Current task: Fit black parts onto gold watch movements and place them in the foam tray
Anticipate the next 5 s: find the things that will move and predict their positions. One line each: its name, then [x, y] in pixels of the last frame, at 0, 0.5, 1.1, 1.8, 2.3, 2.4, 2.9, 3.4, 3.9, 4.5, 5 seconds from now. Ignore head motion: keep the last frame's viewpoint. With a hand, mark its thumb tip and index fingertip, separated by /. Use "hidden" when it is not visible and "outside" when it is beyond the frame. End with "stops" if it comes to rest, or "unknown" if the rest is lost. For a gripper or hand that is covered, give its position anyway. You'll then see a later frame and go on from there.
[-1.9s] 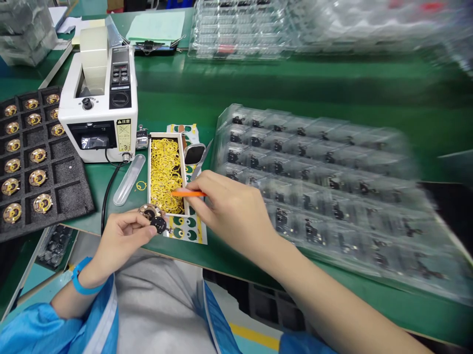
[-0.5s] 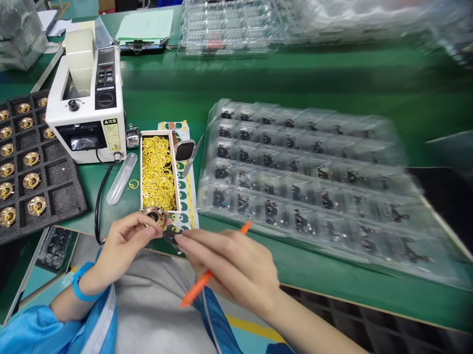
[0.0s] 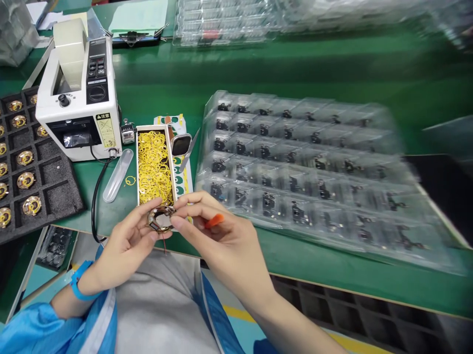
orange plastic stick: [213, 222] [202, 225] [188, 221] [213, 261] [202, 248] [202, 248] [197, 251] [196, 248] [209, 265] [213, 260] [226, 254]
gold watch case: [162, 218] [162, 221] [160, 220] [162, 227] [161, 230] [162, 230] [160, 231] [158, 228] [160, 239] [164, 240] [175, 227]
left hand: [163, 232]/[168, 200] [165, 233]/[171, 203] [169, 218]/[165, 208] [176, 224]/[153, 229] [173, 229]/[176, 215] [168, 229]/[175, 217] [164, 231]/[175, 218] [169, 229]/[166, 216] [179, 241]/[162, 240] [183, 237]/[168, 248] [144, 219]/[151, 196]
right hand: [173, 217]/[172, 226] [171, 217]/[171, 226] [168, 215]/[170, 218] [176, 228]/[170, 228] [173, 225]/[168, 227] [174, 227]/[168, 229] [172, 230]/[162, 228] [171, 226]/[163, 228] [180, 239]/[171, 243] [180, 236]/[192, 266] [190, 238]/[182, 255]

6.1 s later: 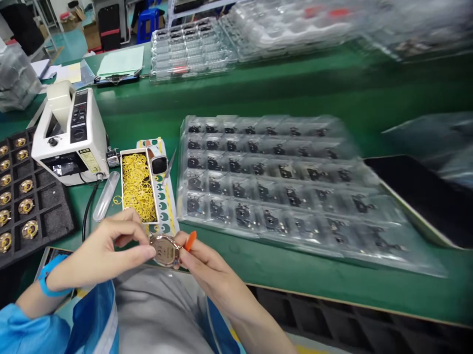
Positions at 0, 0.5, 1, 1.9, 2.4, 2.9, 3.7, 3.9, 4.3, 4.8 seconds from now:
orange plastic stick: [191, 242] [184, 246] [184, 243] [224, 179] [200, 77] [253, 199] [189, 279] [212, 279] [181, 276] [238, 279]
gold watch case: [165, 250] [163, 255] [161, 252] [208, 188] [225, 119] stops
gold watch case: [30, 229] [30, 229] [30, 229] [30, 229] [34, 232] [108, 213] [147, 226] [149, 225] [151, 225] [145, 234]
piece of clear tape: [154, 246] [161, 255] [161, 252] hidden hidden hidden hidden hidden hidden hidden
left hand: [155, 248]/[145, 264] [160, 253]/[153, 269] [155, 250]/[150, 263] [105, 234]/[113, 226] [34, 230]/[33, 233] [108, 208]/[110, 199] [145, 231]/[151, 209] [147, 231]/[151, 209] [152, 230]/[152, 211] [160, 235]/[152, 229]
right hand: [182, 248]/[172, 261] [177, 253]/[170, 267] [174, 247]/[168, 261] [196, 190]/[191, 196] [187, 88]/[198, 96] [234, 194]/[197, 207] [190, 280]/[168, 277] [193, 266]/[177, 263] [170, 259]/[152, 254] [231, 272]/[195, 259]

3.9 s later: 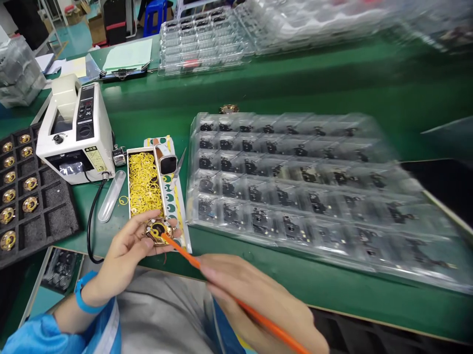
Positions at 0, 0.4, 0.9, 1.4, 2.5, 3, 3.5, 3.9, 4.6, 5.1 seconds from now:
orange plastic stick: [229, 293] [193, 286] [260, 295] [186, 259] [157, 251] [163, 218] [313, 213] [324, 223] [208, 247] [195, 239]
gold watch case: [159, 230] [160, 229] [153, 238] [158, 241] [134, 239] [116, 224] [118, 228] [134, 228] [154, 229] [156, 235]
small black part: hidden hidden hidden hidden hidden hidden hidden [263, 215] [172, 238] [158, 237]
left hand: [156, 236]/[161, 213] [160, 235]/[161, 214] [169, 239]/[159, 233] [159, 249]/[167, 226] [139, 249]/[142, 220] [121, 231]/[119, 211] [123, 228]/[122, 213] [138, 234]/[137, 212] [165, 241]/[168, 239] [158, 247]/[160, 216]
right hand: [206, 276]/[189, 273] [180, 267]/[161, 261] [252, 287]/[209, 270] [171, 238]/[165, 240] [145, 235]/[142, 243] [162, 213]/[161, 223] [299, 205]/[273, 203] [269, 220]/[249, 220] [177, 237]/[173, 249] [164, 234]/[163, 246]

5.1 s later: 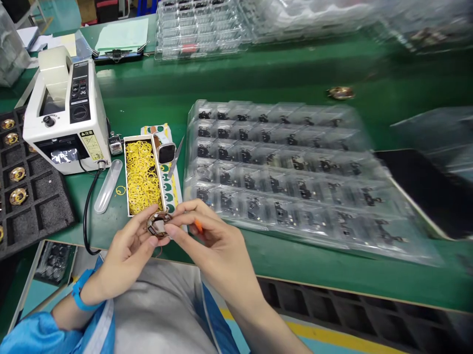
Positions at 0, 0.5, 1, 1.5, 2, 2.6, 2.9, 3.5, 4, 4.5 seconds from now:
orange plastic stick: [198, 226] [195, 223] [177, 225] [172, 221] [193, 254] [187, 250] [186, 252] [181, 253] [202, 282] [196, 276]
gold watch case: [159, 224] [158, 224] [153, 217] [149, 221] [145, 233] [147, 236] [147, 236] [146, 236] [146, 247] [148, 246]
left hand: [160, 236]/[161, 205] [158, 237]/[160, 210] [162, 221]/[153, 213] [157, 223]/[154, 222] [156, 231]/[146, 221] [153, 236]/[160, 221] [156, 237]/[163, 223] [156, 230]/[146, 230] [167, 248]/[148, 242] [174, 251]/[154, 245]
right hand: [166, 223]/[165, 236] [165, 221]/[164, 237] [161, 219]/[161, 227] [157, 218]/[161, 229] [159, 234]/[154, 233] [158, 234]/[152, 232] [158, 236]/[153, 234] [155, 241]/[152, 236] [167, 246]/[160, 254] [164, 250]/[165, 267]

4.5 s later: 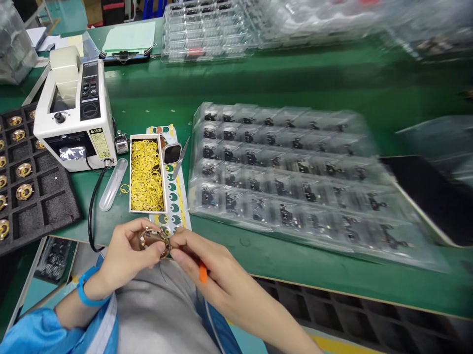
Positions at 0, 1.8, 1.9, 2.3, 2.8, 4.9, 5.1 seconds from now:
orange plastic stick: [202, 272] hidden [225, 263] [218, 250] [208, 246] [243, 58] [303, 54]
gold watch case: [154, 242] hidden [177, 247] [179, 249] [176, 252] [207, 90] [207, 90]
piece of clear tape: [73, 152] [66, 154] [71, 149] [141, 193] [175, 252] hidden hidden
left hand: [181, 247]/[160, 241] [66, 155]/[67, 163] [64, 143]/[64, 152] [138, 185]/[131, 212] [176, 250]/[161, 267] [24, 195]/[24, 200] [21, 191]/[17, 195]

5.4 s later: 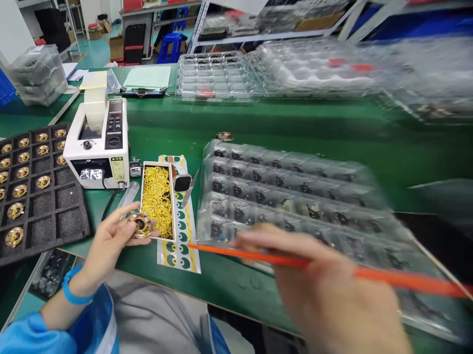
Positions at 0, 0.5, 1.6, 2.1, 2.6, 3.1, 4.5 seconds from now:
orange plastic stick: [318, 265] [228, 289] [249, 309] [208, 314] [193, 275] [177, 246] [318, 268]
gold watch case: [140, 225] [169, 240] [166, 244] [173, 255] [170, 259] [135, 237] [181, 251]
left hand: [140, 220]/[141, 206] [161, 247]/[171, 225] [170, 247]/[167, 231] [176, 253]/[174, 245] [167, 269]/[181, 245] [142, 243]/[135, 223] [182, 260]/[189, 252]
right hand: [305, 250]/[234, 237] [208, 279]/[197, 279] [222, 295]/[204, 281] [193, 278]/[179, 269] [181, 257]/[175, 264] [171, 239]/[173, 250] [305, 264]/[306, 268]

